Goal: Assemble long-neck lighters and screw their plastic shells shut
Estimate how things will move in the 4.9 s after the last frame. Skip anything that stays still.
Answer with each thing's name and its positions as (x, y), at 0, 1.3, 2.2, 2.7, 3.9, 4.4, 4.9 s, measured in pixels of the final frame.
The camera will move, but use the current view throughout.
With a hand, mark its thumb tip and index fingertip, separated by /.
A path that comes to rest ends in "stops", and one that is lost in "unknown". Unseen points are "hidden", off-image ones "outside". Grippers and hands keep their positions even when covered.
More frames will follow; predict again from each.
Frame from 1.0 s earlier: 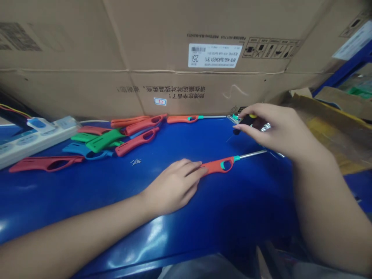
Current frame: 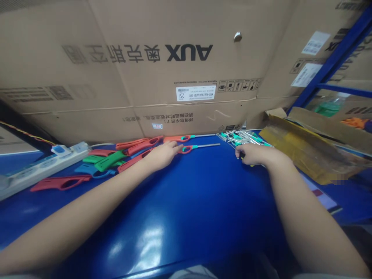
red plastic shell half: (142, 145) (141, 145) (145, 146) (180, 175) (186, 175) (184, 195) (186, 193)
red plastic shell half: (142, 147) (141, 147) (146, 148) (180, 178) (177, 179) (177, 179) (174, 171)
left hand: (175, 151)/(184, 147) (140, 152)/(139, 147) (149, 151)/(150, 149) (174, 185)/(177, 171) (168, 187)/(174, 170) (169, 186)/(177, 173) (166, 194)/(178, 187)

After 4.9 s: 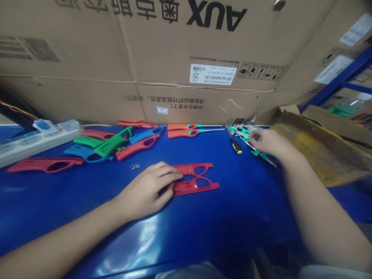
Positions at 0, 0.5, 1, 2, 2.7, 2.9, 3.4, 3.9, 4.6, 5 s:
red plastic shell half: (195, 186) (191, 183) (186, 176) (183, 178) (182, 176) (183, 175) (185, 176) (185, 176) (184, 177) (184, 179)
metal lighter neck with wires: hidden (260, 139) (249, 131) (212, 169) (210, 170) (210, 171) (211, 172) (211, 173) (211, 174) (211, 176)
left hand: (171, 185)/(184, 179) (169, 181)/(182, 178) (166, 177)/(177, 172) (175, 179)/(182, 173) (176, 175)/(183, 169) (178, 177)/(186, 172) (180, 182)/(188, 175) (181, 184)/(189, 178) (180, 182)/(185, 179) (180, 182)/(183, 180)
right hand: (251, 141)/(248, 140) (254, 139)/(254, 137) (238, 133)/(241, 133) (208, 175)/(207, 174) (207, 173)/(207, 172) (208, 174)/(208, 176) (209, 174)/(207, 175) (210, 173)/(207, 176) (210, 175)/(209, 178) (207, 176)/(211, 180)

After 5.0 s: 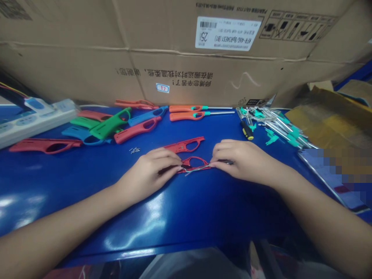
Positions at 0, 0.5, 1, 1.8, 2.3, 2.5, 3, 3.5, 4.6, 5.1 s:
left hand: (181, 168)/(185, 166) (181, 169)/(185, 166) (183, 167)/(186, 165) (179, 180)/(187, 168) (181, 179)/(188, 171) (182, 179)/(188, 172) (183, 180)/(187, 172) (184, 180)/(192, 164) (183, 182)/(189, 170) (182, 181)/(190, 170)
right hand: (211, 163)/(215, 167) (208, 168)/(213, 171) (209, 169)/(214, 173) (213, 166)/(217, 170) (214, 166)/(217, 170) (213, 167)/(217, 171) (215, 167)/(219, 170) (199, 168)/(202, 171) (203, 177)/(206, 174) (202, 169)/(207, 169)

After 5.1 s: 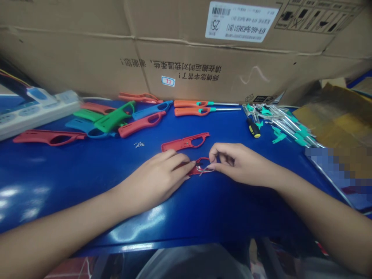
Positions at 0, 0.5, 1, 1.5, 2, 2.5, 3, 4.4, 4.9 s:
left hand: (188, 177)/(196, 166) (187, 176)/(196, 166) (188, 174)/(200, 169) stops
right hand: (208, 166)/(213, 165) (213, 159)/(218, 159) (213, 172)/(214, 170) (210, 167)/(212, 170) (213, 165)/(212, 171) (211, 165)/(214, 167) (210, 164)/(214, 167) (214, 165)/(215, 169) (212, 166)/(214, 169)

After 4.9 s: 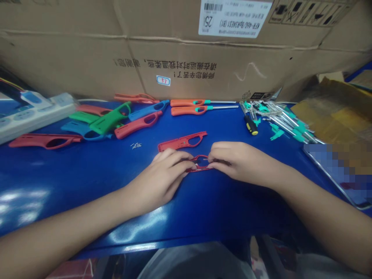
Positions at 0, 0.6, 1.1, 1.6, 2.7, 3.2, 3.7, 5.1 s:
teal plastic trigger: hidden hidden hidden hidden (259, 119) (241, 122) (249, 123) (220, 138)
left hand: (187, 173)/(198, 169) (181, 179)/(195, 170) (182, 178)/(195, 170) (181, 177)/(195, 167) stops
right hand: (209, 165)/(211, 168) (212, 171)/(210, 172) (213, 158)/(210, 159) (271, 126)/(261, 121) (254, 123)/(256, 125) (241, 123)/(243, 123) (248, 125)/(247, 123) (220, 141)/(211, 136)

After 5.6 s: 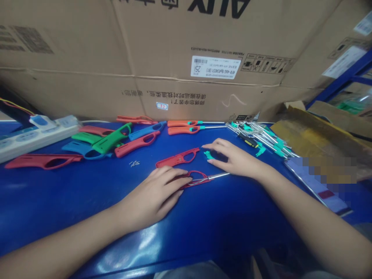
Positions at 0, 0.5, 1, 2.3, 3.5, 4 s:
teal plastic trigger: (209, 155) (210, 156) (207, 159) (193, 180) (196, 180) (199, 183)
right hand: (210, 161)/(202, 149) (209, 154)/(214, 159) (210, 162)/(214, 163) (201, 184)/(201, 186) (208, 187)/(210, 188) (207, 182)/(206, 184)

